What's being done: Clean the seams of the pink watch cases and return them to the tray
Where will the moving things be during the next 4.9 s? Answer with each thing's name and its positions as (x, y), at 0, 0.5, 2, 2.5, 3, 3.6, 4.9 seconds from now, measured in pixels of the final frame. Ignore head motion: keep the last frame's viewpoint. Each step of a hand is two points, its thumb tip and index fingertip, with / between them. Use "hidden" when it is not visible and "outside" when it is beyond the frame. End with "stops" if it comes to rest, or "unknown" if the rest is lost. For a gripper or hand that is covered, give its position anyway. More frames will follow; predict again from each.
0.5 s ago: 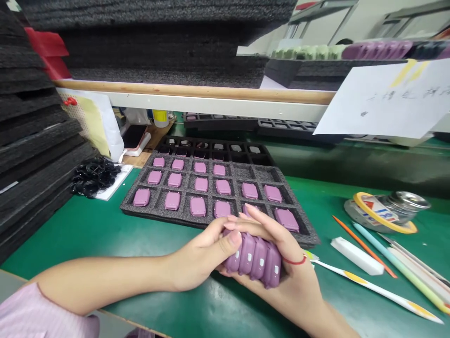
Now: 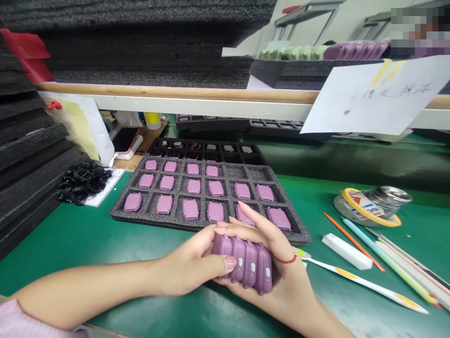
stack of pink-purple watch cases: (243, 263) (235, 262) (231, 279) (226, 261) (217, 246) (217, 248) (222, 259)
left hand: (249, 258)/(245, 242) (252, 275)/(243, 244) (248, 304)/(249, 259) (245, 288)/(247, 240) (242, 276)/(240, 239) (245, 278)/(237, 239) (240, 291)/(238, 222)
right hand: (220, 270)/(243, 203) (218, 267)/(236, 211) (255, 237)/(213, 221) (211, 274)/(223, 210) (219, 262)/(215, 217) (230, 239)/(211, 222) (215, 262)/(213, 240)

